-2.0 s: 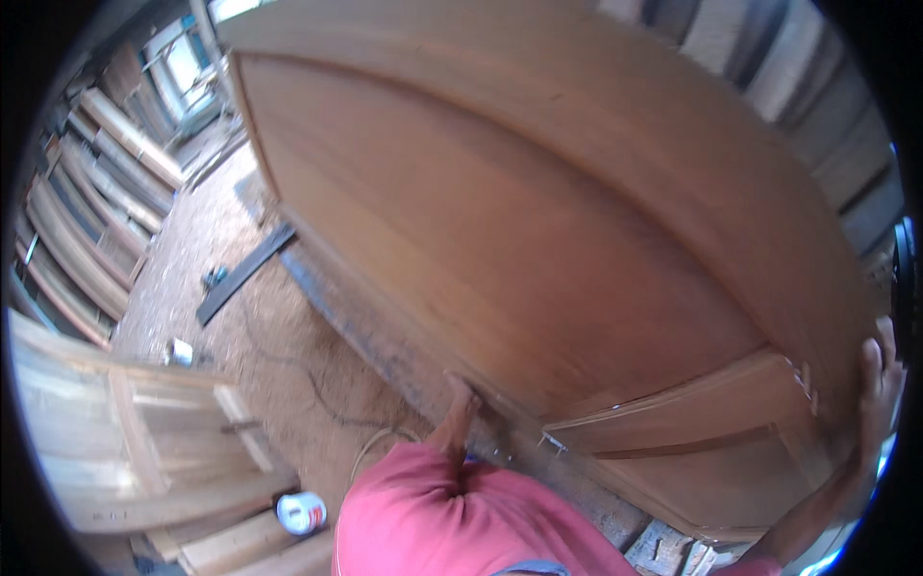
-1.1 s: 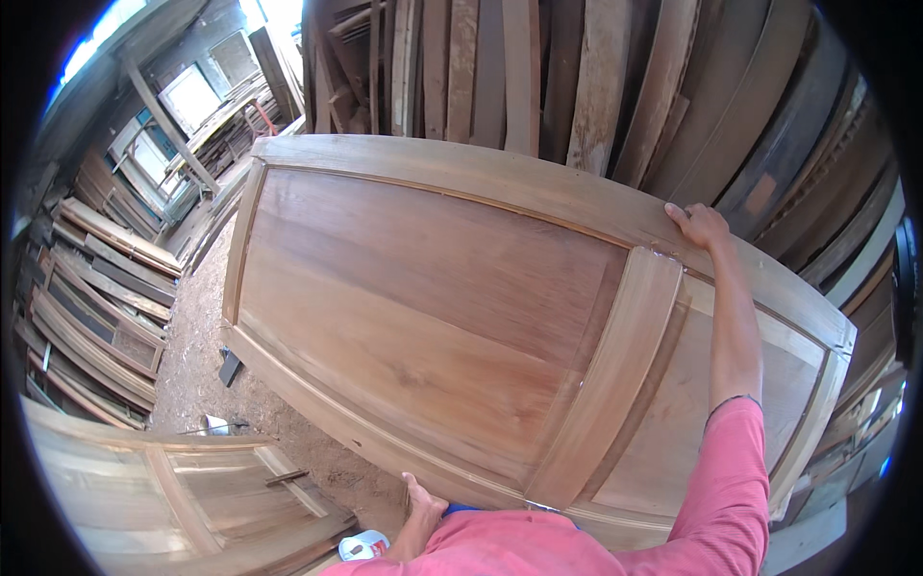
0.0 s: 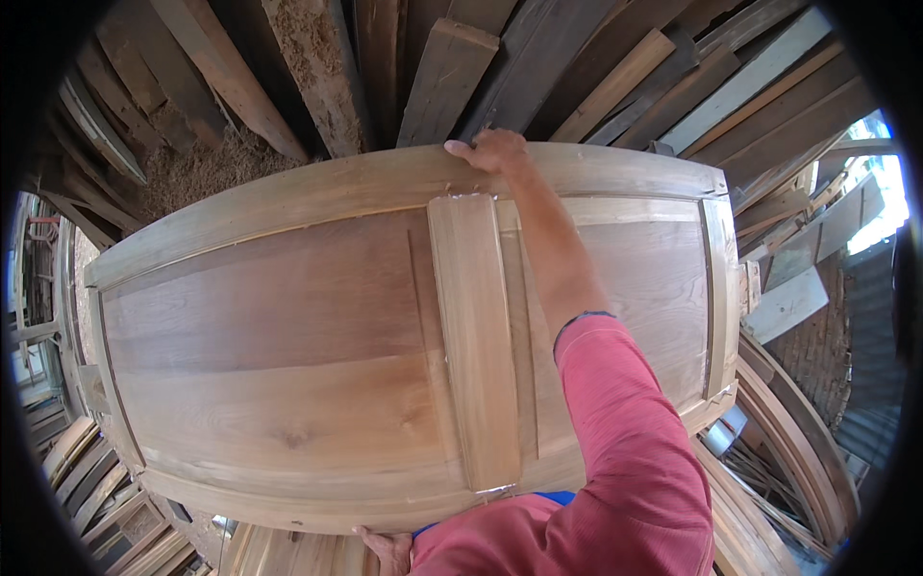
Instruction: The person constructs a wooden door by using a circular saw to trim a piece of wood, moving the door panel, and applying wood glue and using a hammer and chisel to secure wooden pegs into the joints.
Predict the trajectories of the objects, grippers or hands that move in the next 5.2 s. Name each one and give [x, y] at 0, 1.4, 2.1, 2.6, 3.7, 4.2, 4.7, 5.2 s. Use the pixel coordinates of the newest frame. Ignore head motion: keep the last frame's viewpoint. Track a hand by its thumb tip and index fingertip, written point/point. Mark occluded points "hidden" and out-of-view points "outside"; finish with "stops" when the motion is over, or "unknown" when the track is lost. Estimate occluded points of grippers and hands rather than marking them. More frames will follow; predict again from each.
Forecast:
wooden panel door: [418, 346] [546, 321] stops
thin wooden stick: hidden hidden hidden hidden [643, 323] [643, 323] [642, 328] [661, 384]
left hand: [349, 525]/[367, 504] [558, 414]/[547, 389] [671, 377]/[679, 349] [648, 343]/[644, 316] [680, 353]/[672, 328] [686, 358]/[675, 332] [691, 358]/[677, 332] [671, 353]/[671, 327]
right hand: [451, 146]/[481, 149] [634, 480]/[626, 479] [695, 446]/[693, 441] [697, 413]/[695, 409] [653, 340]/[652, 331] [636, 341]/[635, 337] [627, 338]/[623, 339] [644, 395]/[640, 392]

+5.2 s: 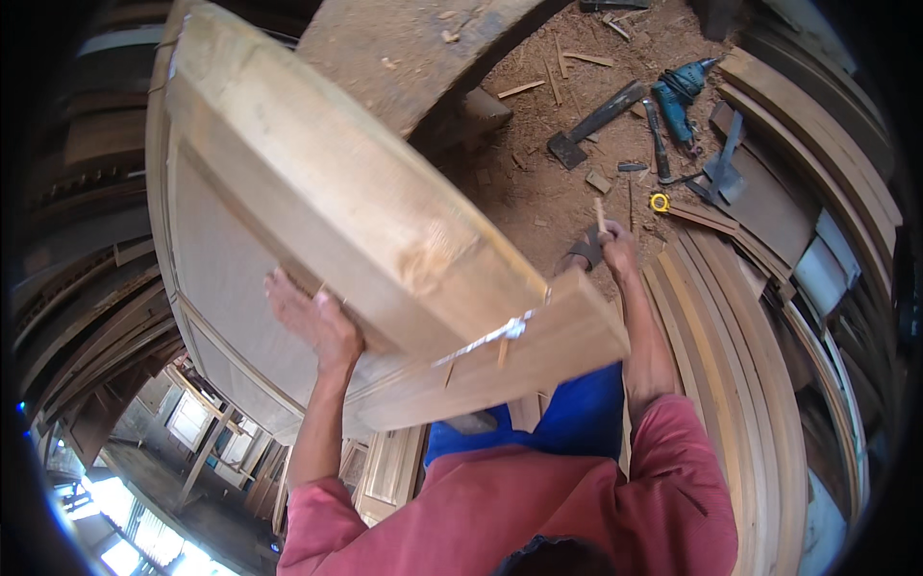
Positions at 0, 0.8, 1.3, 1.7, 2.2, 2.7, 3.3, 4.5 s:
thin wooden stick: [600, 217] [659, 270] [661, 265] [667, 265] [665, 261] [663, 255] [668, 258] [680, 276]
left hand: [324, 295]/[276, 275] [490, 287]/[548, 285] [464, 308]/[516, 301] [443, 318]/[489, 321] [445, 330]/[480, 323] [466, 320]/[507, 307] [449, 322]/[463, 303] [207, 96]/[193, 67]
right hand: [599, 234]/[598, 225] [637, 256]/[631, 246] [639, 251]/[638, 245] [649, 250]/[651, 244] [645, 250]/[648, 243] [643, 247]/[643, 246] [656, 252]/[657, 245] [672, 280]/[671, 271]

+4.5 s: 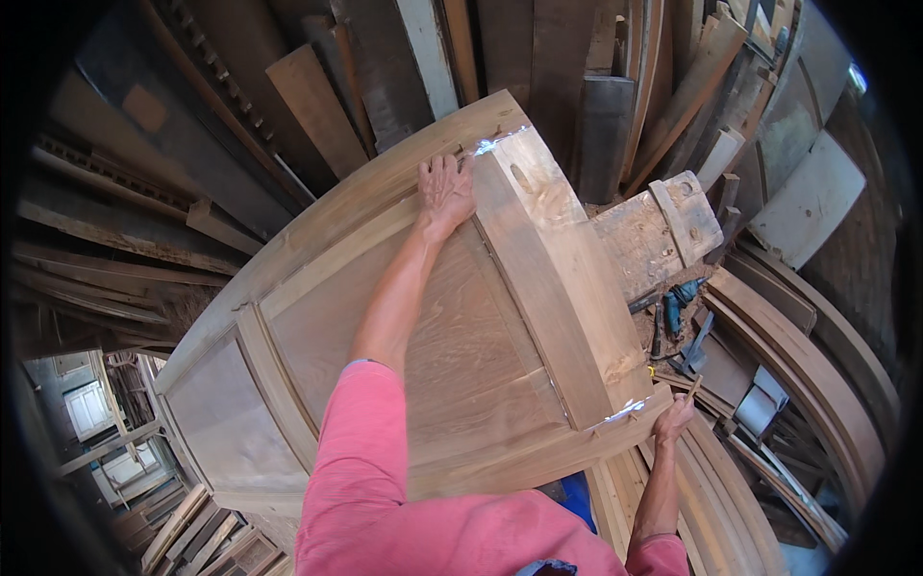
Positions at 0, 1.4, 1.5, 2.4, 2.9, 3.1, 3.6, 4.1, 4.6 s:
left hand: [469, 185]/[470, 152] [477, 179]/[465, 150] [473, 183]/[463, 153] [531, 157]/[508, 137] [523, 160]/[512, 133] [562, 258]/[555, 206] [621, 409]/[645, 371] [637, 399]/[644, 369] [645, 391]/[644, 372]

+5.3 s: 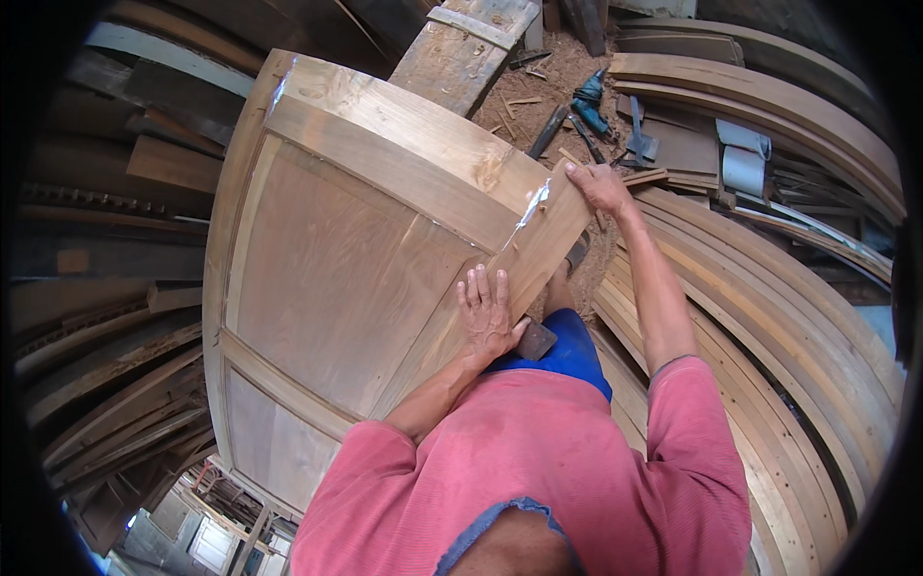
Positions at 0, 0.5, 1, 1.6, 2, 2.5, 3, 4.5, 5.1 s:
thin wooden stick: hidden hidden [590, 160] [594, 156] [594, 156] [596, 152] [601, 152] [611, 153] [612, 140]
left hand: [526, 324]/[500, 271] [520, 319]/[503, 272] [523, 319]/[505, 272] [505, 264]/[506, 230] [453, 244]/[437, 215] [494, 278]/[488, 251] [381, 199]/[380, 187] [362, 182]/[342, 159] [289, 314]/[268, 327]
right hand: [567, 165]/[579, 183] [577, 156]/[578, 173] [592, 172]/[594, 165] [595, 170]/[597, 167] [594, 169]/[598, 166] [592, 163]/[600, 163] [600, 164]/[604, 162] [597, 171]/[601, 166] [613, 149]/[614, 145]

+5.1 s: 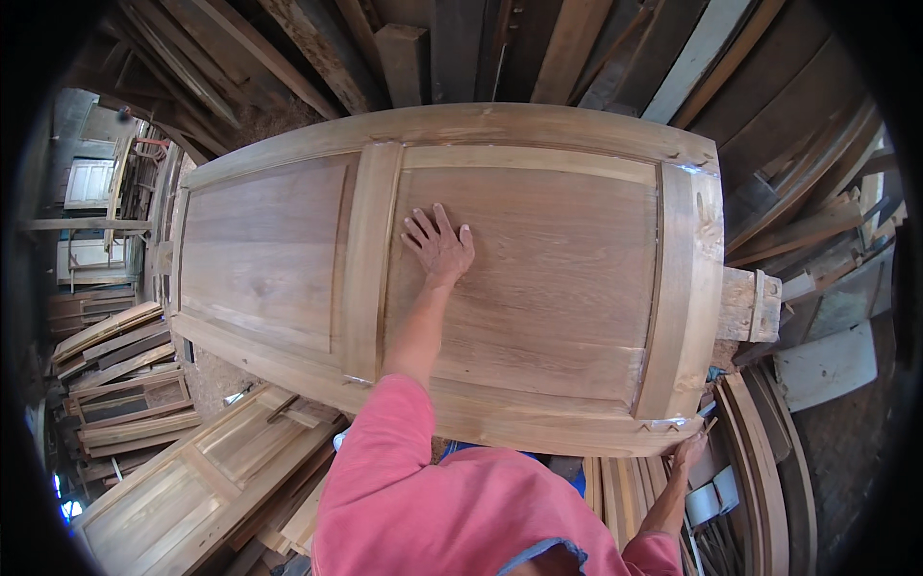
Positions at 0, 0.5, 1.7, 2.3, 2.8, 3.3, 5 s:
thin wooden stick: [708, 428] [629, 274] [473, 250] [473, 250] [473, 250] [473, 250] [611, 166]
left hand: [465, 229]/[435, 206] [462, 237]/[437, 212] [462, 242]/[440, 217] [462, 242]/[440, 219] [458, 244]/[438, 221] [462, 243]/[439, 217] [447, 243]/[424, 220]
right hand: [702, 431]/[701, 428] [626, 296]/[634, 291] [421, 163]/[412, 145] [421, 153]/[417, 145] [406, 156]/[408, 146] [477, 141]/[484, 141] [601, 165]/[608, 167]

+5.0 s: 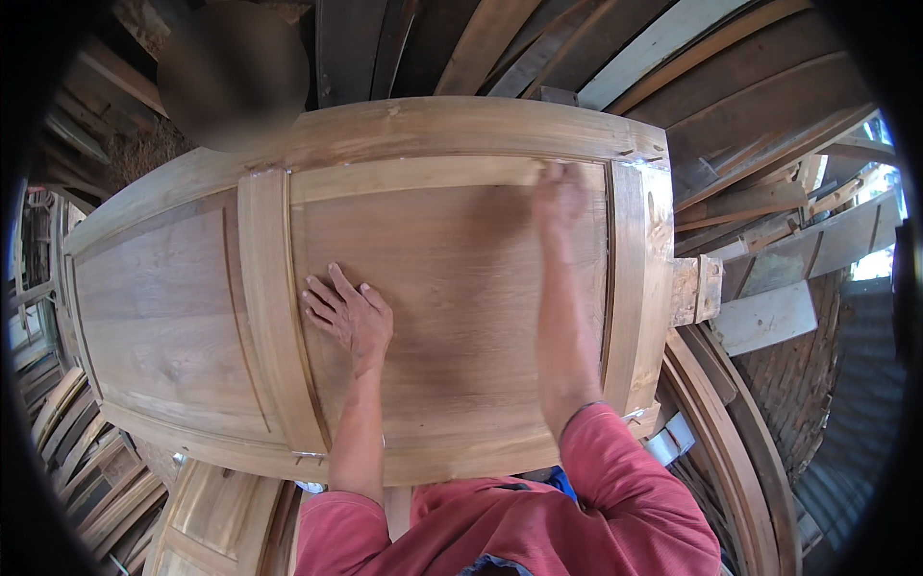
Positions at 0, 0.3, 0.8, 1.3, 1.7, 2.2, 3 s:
thin wooden stick: [548, 167] [375, 190] [356, 175] [476, 163] [611, 177] [652, 309] [591, 314]
left hand: [362, 287]/[330, 266] [365, 287]/[331, 267] [369, 288]/[332, 268] [368, 287]/[332, 266] [365, 284]/[330, 263] [371, 278]/[338, 256] [548, 365]/[565, 329]
right hand: [537, 167]/[545, 168] [384, 202]/[383, 190] [377, 203]/[357, 174] [508, 183]/[485, 165] [621, 198]/[611, 180] [658, 334]/[662, 325] [642, 422]/[639, 426]

